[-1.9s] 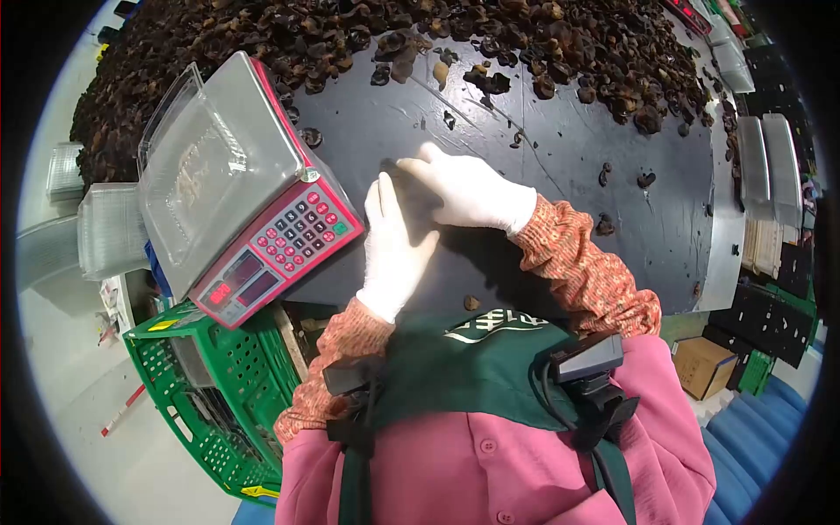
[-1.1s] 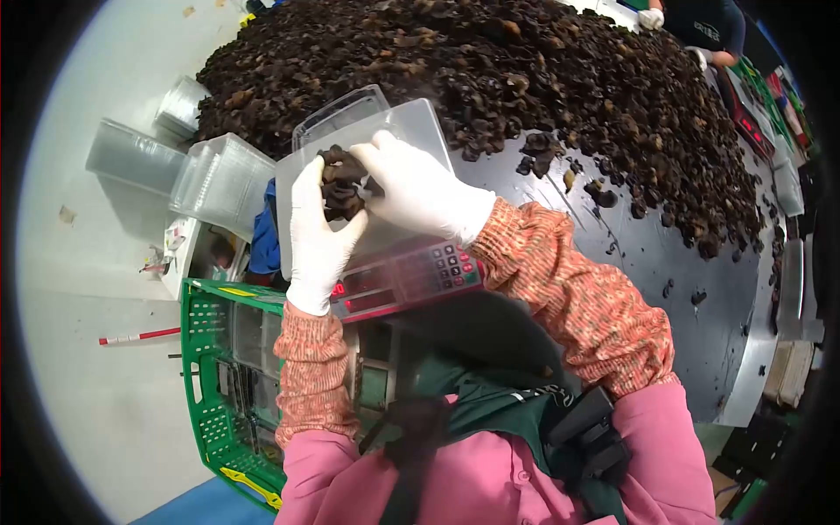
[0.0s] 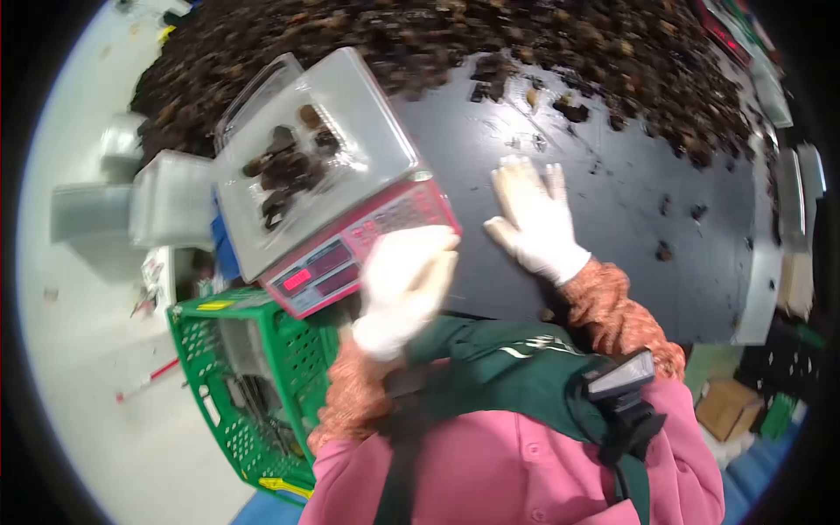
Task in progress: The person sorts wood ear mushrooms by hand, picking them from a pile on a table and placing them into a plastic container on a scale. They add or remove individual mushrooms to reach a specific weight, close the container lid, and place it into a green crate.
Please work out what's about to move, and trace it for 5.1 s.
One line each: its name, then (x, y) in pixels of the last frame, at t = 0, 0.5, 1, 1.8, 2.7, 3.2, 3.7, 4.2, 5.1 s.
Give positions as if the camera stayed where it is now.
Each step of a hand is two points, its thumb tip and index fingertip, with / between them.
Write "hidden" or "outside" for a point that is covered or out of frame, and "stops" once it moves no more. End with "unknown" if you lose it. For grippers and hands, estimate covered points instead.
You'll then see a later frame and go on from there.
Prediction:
heap of wood ear mushrooms: hidden hidden hidden hidden hidden hidden hidden (682, 108) (541, 152)
left hand: (439, 253)/(449, 239) (455, 240)/(455, 221) (300, 174)/(304, 157) (298, 154)/(292, 143) (523, 228)/(523, 189) (534, 222)/(535, 186) (530, 224)/(534, 187) stops
right hand: (494, 223)/(502, 174) (581, 273)/(582, 234) (560, 262)/(563, 220) (562, 258)/(565, 221) (502, 172)/(511, 127) (644, 271)/(670, 249) (686, 299)/(705, 290) (714, 254)/(732, 255) (596, 96)/(590, 64)

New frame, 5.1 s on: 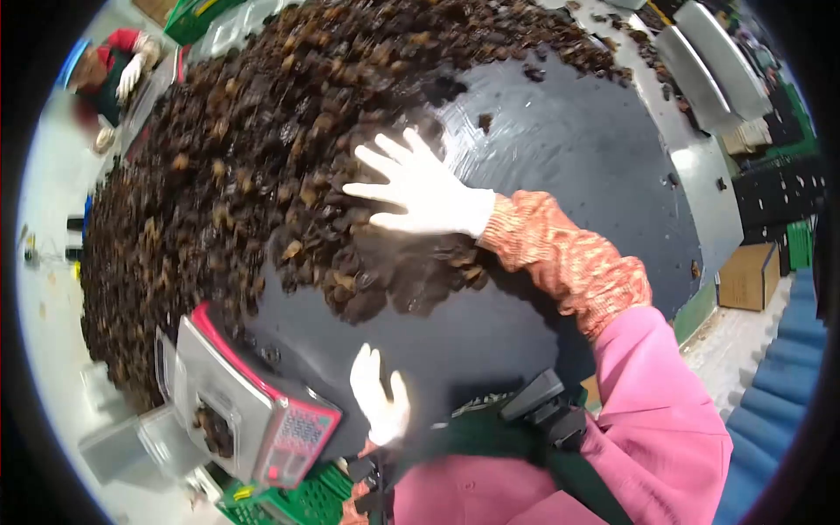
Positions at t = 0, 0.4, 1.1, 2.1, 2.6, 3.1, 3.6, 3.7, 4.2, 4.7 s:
handful of wood ear mushrooms: hidden hidden (466, 360) (466, 360) (418, 382) (437, 387) stops
left hand: (395, 377)/(374, 352) (381, 376)/(361, 354) (404, 411)/(385, 392) (470, 424)/(398, 399) (442, 408)/(388, 389) (442, 411)/(376, 388) (376, 404)/(361, 381) (377, 405)/(368, 384) (368, 396)/(364, 376) (432, 433)/(391, 391)
right hand: (376, 218)/(349, 187) (446, 388)/(414, 370) (523, 388)/(538, 357) (477, 418)/(468, 399) (444, 420)/(426, 410) (498, 370)/(491, 363) (539, 396)/(533, 375) (495, 394)/(491, 371) (460, 395)/(462, 392) (532, 404)/(525, 374)

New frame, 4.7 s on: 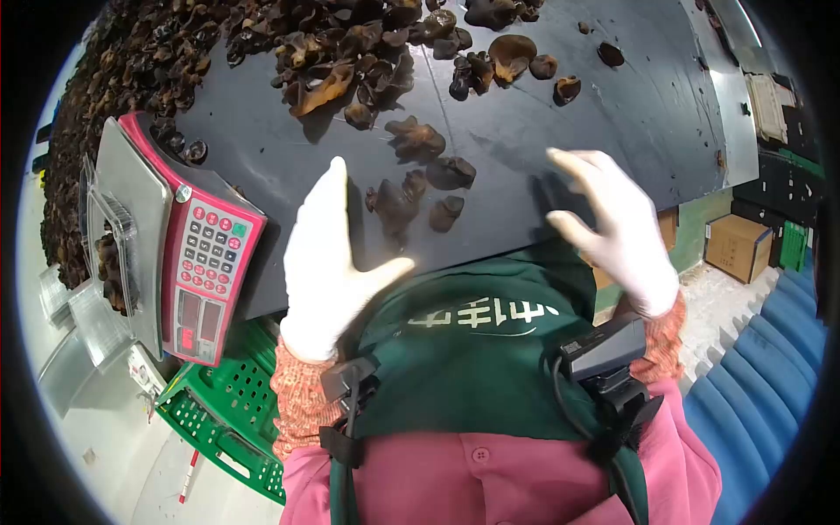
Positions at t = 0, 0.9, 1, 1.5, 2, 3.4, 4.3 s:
handful of wood ear mushrooms: (417, 184) (339, 177) (208, 189) (104, 263) hidden hidden hidden
large orange-brown wood ear mushroom: (324, 91) (324, 91) (324, 91) (324, 91) (324, 91) (316, 156) (68, 258)
left hand: (400, 261)/(340, 158) (340, 221)/(297, 143) (212, 238)/(146, 173) (105, 300)/(83, 277) (324, 135)/(265, 79) (279, 176)/(314, 143) (79, 288)/(59, 275)
right hand: (561, 220)/(557, 155) (343, 184)/(312, 142) (208, 190)/(160, 159) (104, 203)/(88, 192) (371, 147)/(353, 112) (418, 138)/(404, 112) (421, 134)/(402, 115)

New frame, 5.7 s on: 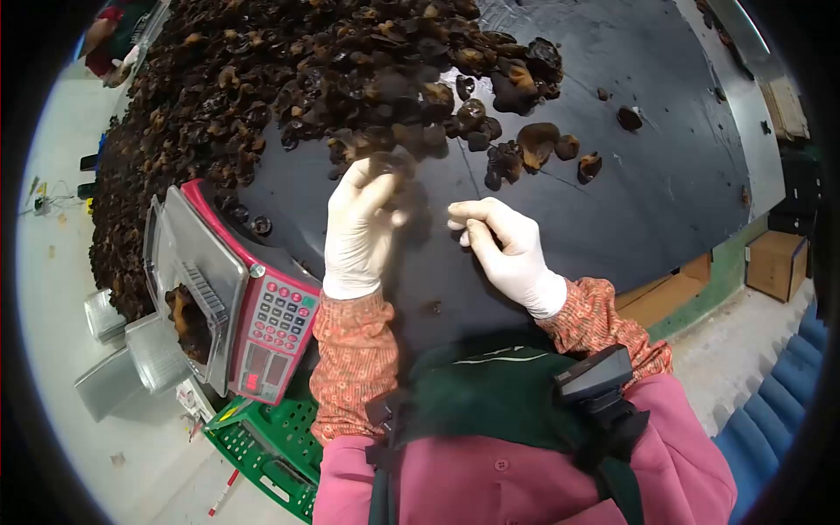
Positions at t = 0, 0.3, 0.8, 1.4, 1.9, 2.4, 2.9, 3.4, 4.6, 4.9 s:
brown wood ear mushroom: (390, 171) (298, 229) (179, 319) hidden hidden hidden hidden hidden hidden hidden
small dark wood ear mushroom: hidden hidden hidden hidden (340, 160) (347, 192) (360, 237) (361, 258) (176, 376) (154, 391)
round brown wood ear mushroom: (537, 143) (537, 143) (537, 143) (537, 143) (537, 143) (537, 143) (537, 143) (537, 143) (486, 149) (270, 246)
left hand: (388, 178)/(395, 162) (267, 247)/(287, 209) (175, 329)/(168, 319) (150, 393)/(137, 380) (355, 193)/(319, 156) (335, 210)/(352, 189) (335, 234)/(369, 217) (326, 248)/(378, 222) (187, 374)/(179, 352) (156, 395)/(147, 379)
right hand: (468, 225)/(453, 212) (468, 224)/(451, 213) (470, 220)/(453, 210) (470, 219)/(450, 207) (463, 224)/(447, 212) (459, 224)/(443, 211) (451, 234)/(443, 197) (410, 239)/(390, 212) (459, 164)/(459, 161) (260, 278)/(250, 267)

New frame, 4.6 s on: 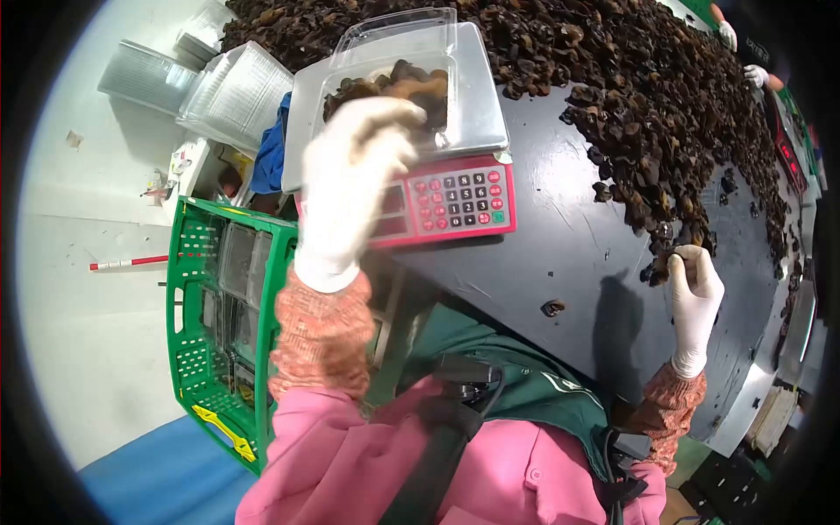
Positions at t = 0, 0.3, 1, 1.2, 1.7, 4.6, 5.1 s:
clear plastic clamshell container: (391, 89) (391, 89) (391, 89) (391, 89) (391, 89) hidden (307, 249)
small dark wood ear mushroom: (335, 120) (266, 101) (244, 171) (238, 180) hidden hidden hidden
round brown wood ear mushroom: (685, 262) (592, 174) (361, 87) (361, 87) (361, 87) hidden hidden
left hand: (395, 136)/(415, 114) (265, 105)/(276, 83) (241, 172)/(252, 153) (237, 169)/(247, 150) (248, 109)/(269, 86) unknown
right hand: (675, 256)/(678, 256) (600, 187)/(604, 174) (533, 46)/(523, 42) (540, 46)/(525, 46) (471, 7)/(463, 17) unknown

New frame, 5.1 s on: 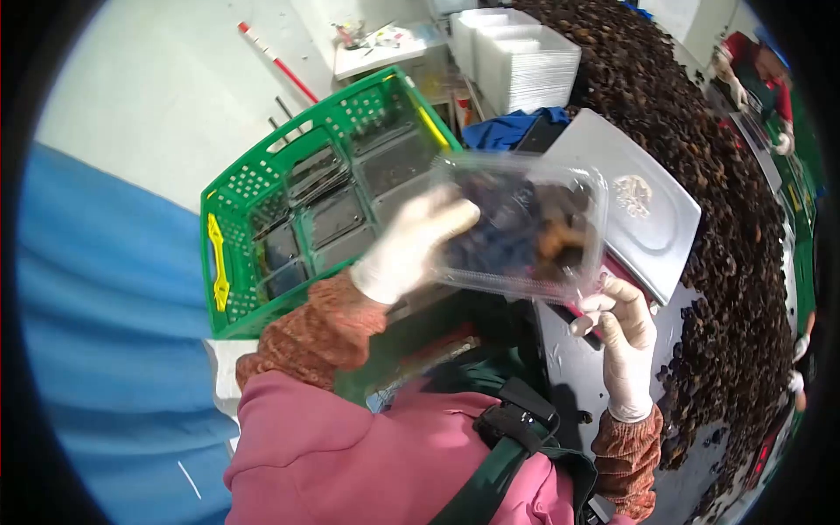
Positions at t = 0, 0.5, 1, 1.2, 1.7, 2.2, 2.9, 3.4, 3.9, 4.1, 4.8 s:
clear plastic clamshell container: (518, 230) (324, 208) hidden hidden hidden hidden hidden hidden hidden hidden hidden
clear plastic clamshell container: hidden hidden hidden (500, 52) (626, 166) stops
small brown mushroom scrap: (584, 405) (584, 405) (584, 405) (584, 405) (586, 390) (588, 374) hidden hidden hidden hidden hidden
left hand: (460, 207)/(478, 187) (312, 213)/(300, 210) (515, 40)/(509, 33) (494, 32)/(484, 30) (600, 169)/(610, 164) (628, 355)/(615, 384) (642, 384)/(622, 395) (612, 410)/(625, 408) (587, 430)/(644, 395) (590, 428)/(647, 395) (603, 415)/(626, 413)
right hand: (603, 311)/(604, 287) (612, 318)/(603, 306) (629, 392)/(626, 377) (617, 448)/(615, 435) (593, 426)/(604, 417) (600, 430)/(620, 421) (577, 487)/(599, 493) (639, 474)/(647, 473) (647, 450)/(653, 450) (645, 451)/(654, 447) (620, 438)/(645, 440)

